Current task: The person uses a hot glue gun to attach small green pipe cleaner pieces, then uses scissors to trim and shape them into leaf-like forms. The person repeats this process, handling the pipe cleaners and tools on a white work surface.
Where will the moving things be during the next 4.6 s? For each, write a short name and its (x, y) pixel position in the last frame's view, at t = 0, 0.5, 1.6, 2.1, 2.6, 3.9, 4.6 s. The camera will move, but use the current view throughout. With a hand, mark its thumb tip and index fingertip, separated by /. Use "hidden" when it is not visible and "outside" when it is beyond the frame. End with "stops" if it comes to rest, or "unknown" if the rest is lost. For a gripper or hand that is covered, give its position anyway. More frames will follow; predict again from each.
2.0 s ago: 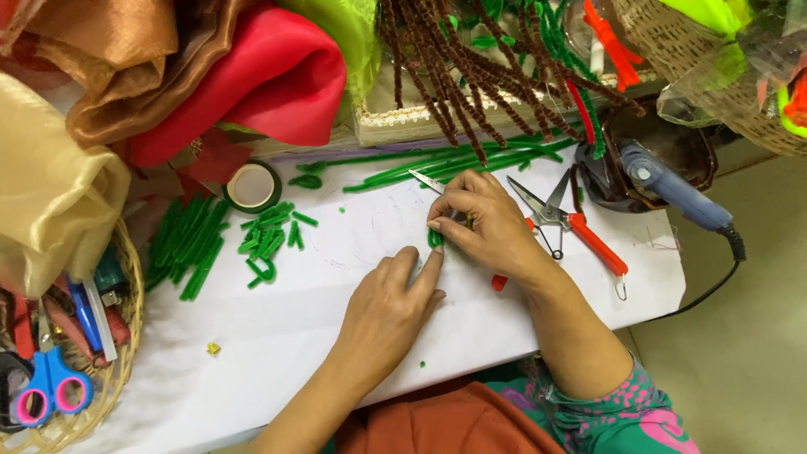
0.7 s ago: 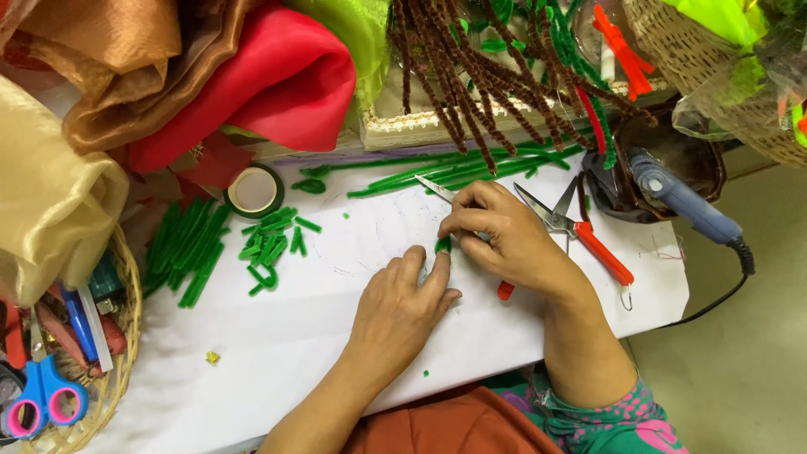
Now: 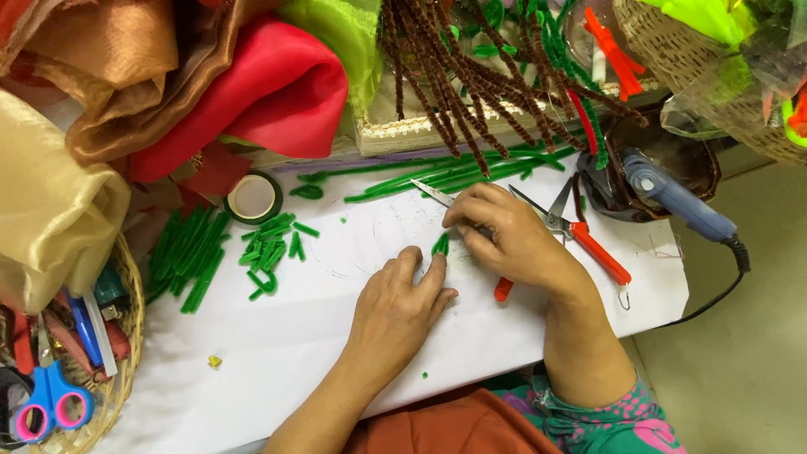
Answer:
green pipe cleaner leaf: (441, 245) (441, 248) (445, 251) (446, 243) (426, 240) stops
left hand: (452, 289)/(438, 258) (452, 290)/(439, 257) (394, 276)/(394, 278) (426, 249)/(443, 227) (412, 247)/(409, 237) (408, 240)/(404, 228) (411, 238)/(411, 238)
right hand: (469, 229)/(447, 223) (470, 238)/(447, 239) (456, 248)/(449, 244) (461, 218)/(460, 211) (453, 224)/(454, 191) (427, 218)/(449, 216) (435, 212)/(457, 213)

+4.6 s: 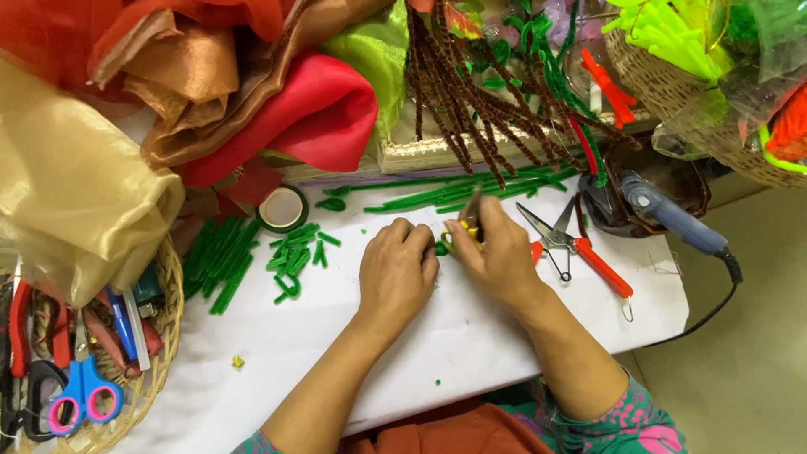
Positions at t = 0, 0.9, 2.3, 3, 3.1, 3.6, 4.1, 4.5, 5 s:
yellow-handled scissors: (470, 222) (484, 224) (502, 206) (471, 222) (469, 223) (473, 221) (467, 222) (476, 223) (473, 218)
left hand: (427, 250)/(427, 250) (427, 252)/(428, 251) (421, 249)/(435, 237) (433, 248)/(429, 227) (435, 248)/(428, 228) (455, 269)/(434, 259) (442, 269)/(435, 259) stops
right hand: (451, 224)/(471, 225) (460, 222)/(480, 226) (485, 201)/(499, 204) (452, 222)/(465, 223) (451, 226)/(468, 225) (453, 226)/(471, 223) (448, 230)/(468, 225) (452, 224)/(473, 222) (455, 222)/(476, 218)

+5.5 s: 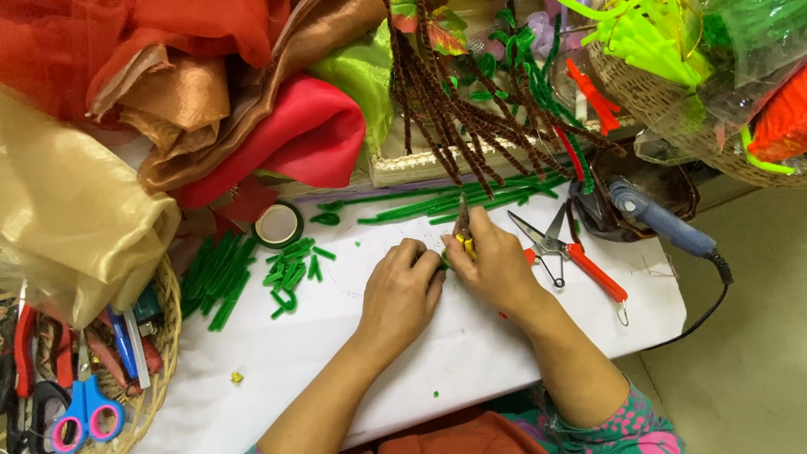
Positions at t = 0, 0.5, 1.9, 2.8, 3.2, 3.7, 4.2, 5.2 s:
green pipe cleaner leaf: (443, 264) (445, 264) (426, 251) (428, 250) (429, 250) (430, 240) (423, 240) (433, 250)
left hand: (437, 272)/(435, 270) (438, 274)/(435, 270) (412, 250)/(419, 245) (418, 255)/(421, 237) (408, 252)/(422, 238) (427, 250)/(438, 242) (417, 247)/(427, 257) (429, 261)/(427, 271)
right hand: (447, 242)/(463, 235) (448, 235)/(465, 232) (443, 239)/(437, 232) (449, 235)/(441, 241) (443, 245)/(441, 239) (442, 245)/(444, 236) (438, 245)/(432, 242) (444, 240)/(440, 240)

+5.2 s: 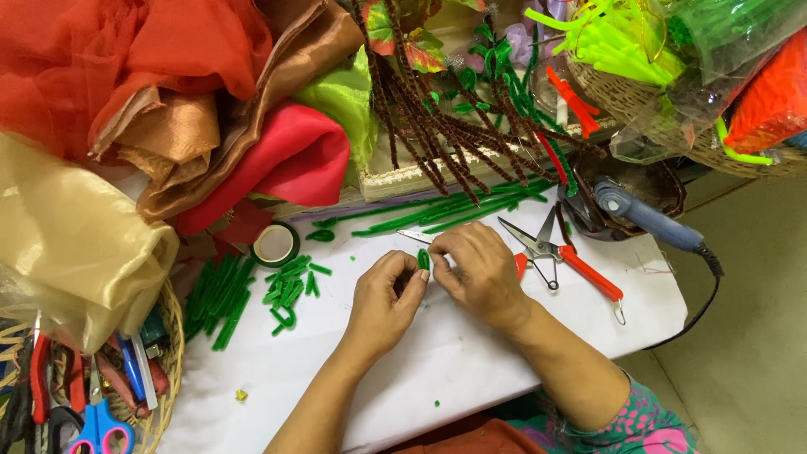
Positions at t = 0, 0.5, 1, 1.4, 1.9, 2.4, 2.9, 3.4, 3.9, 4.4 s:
green pipe cleaner leaf: (424, 260) (419, 258) (422, 260) (429, 264) (427, 268) (434, 259) (432, 273) (434, 281) (434, 290) (431, 270)
left hand: (421, 271)/(420, 280) (415, 272)/(420, 277) (423, 272)/(419, 280) (428, 278)/(423, 283) (429, 278)/(429, 286) (426, 267)/(433, 277) (426, 276)/(424, 284) (425, 280)/(429, 293) (428, 281)/(426, 299) (421, 272)/(425, 282)
right hand: (433, 249)/(429, 249) (453, 234)/(453, 235) (428, 256)/(428, 252) (446, 243)/(443, 242) (451, 237)/(440, 236) (439, 248)/(438, 252) (434, 272)/(440, 283) (439, 269)/(439, 288) (432, 271)/(425, 286) (438, 249)/(429, 270)

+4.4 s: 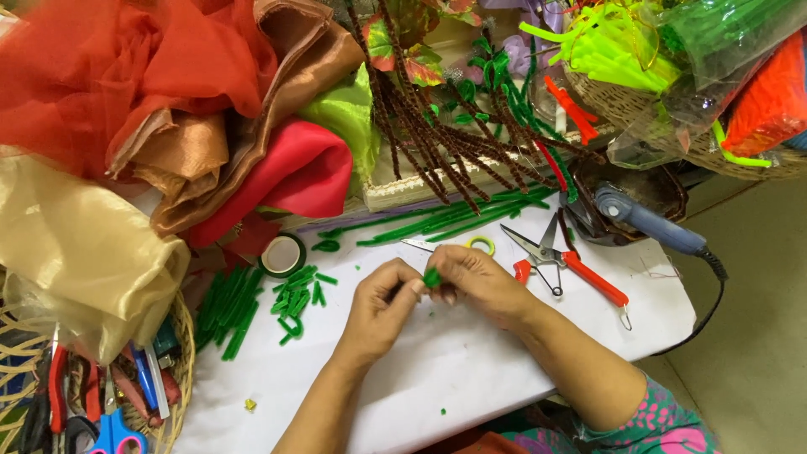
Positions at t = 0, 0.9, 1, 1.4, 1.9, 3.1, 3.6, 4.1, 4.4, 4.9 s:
green pipe cleaner leaf: (431, 277) (432, 275) (432, 273) (434, 265) (433, 260) (434, 261) (434, 258) (431, 259) (439, 274) (439, 273)
right hand: (438, 256)/(430, 277) (429, 268)/(416, 254) (429, 265)/(417, 255) (434, 258)/(421, 240) (442, 255)/(432, 225) (439, 251)/(440, 257) (441, 248)/(441, 254) (440, 246)/(440, 255) (432, 255)/(431, 266) (435, 253)/(436, 269)

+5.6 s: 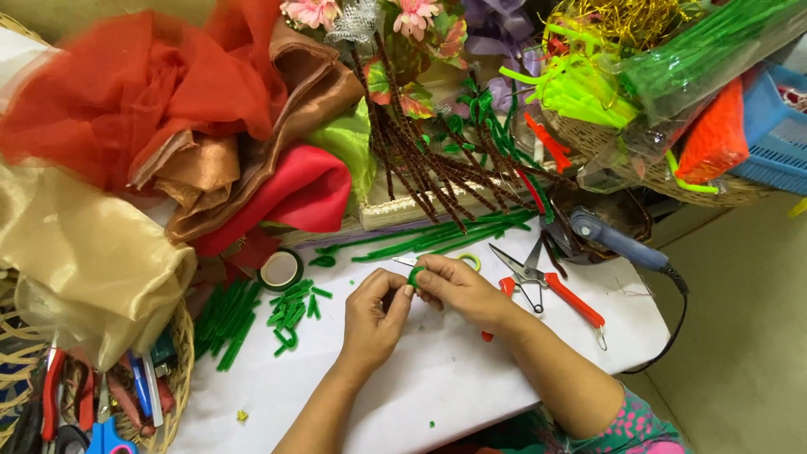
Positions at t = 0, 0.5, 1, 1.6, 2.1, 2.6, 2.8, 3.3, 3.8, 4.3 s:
green pipe cleaner leaf: (415, 276) hidden hidden hidden (417, 259) (417, 251) (419, 255) (420, 268) (410, 243) (416, 247)
left hand: (408, 284)/(410, 295) (392, 278)/(398, 289) (430, 265)/(418, 282) (411, 255)/(411, 264) (410, 261)/(410, 271) (408, 258)/(408, 270) (413, 261)/(409, 273) (415, 268)/(410, 284) (404, 253)/(402, 266) (412, 256)/(409, 269)
right hand: (415, 274)/(414, 289) (392, 259)/(400, 278) (421, 246)/(422, 260) (407, 236)/(412, 256) (418, 238)/(417, 262) (418, 234)/(425, 259) (423, 239)/(424, 259) (421, 254)/(423, 271) (427, 228)/(413, 241) (421, 234)/(418, 245)

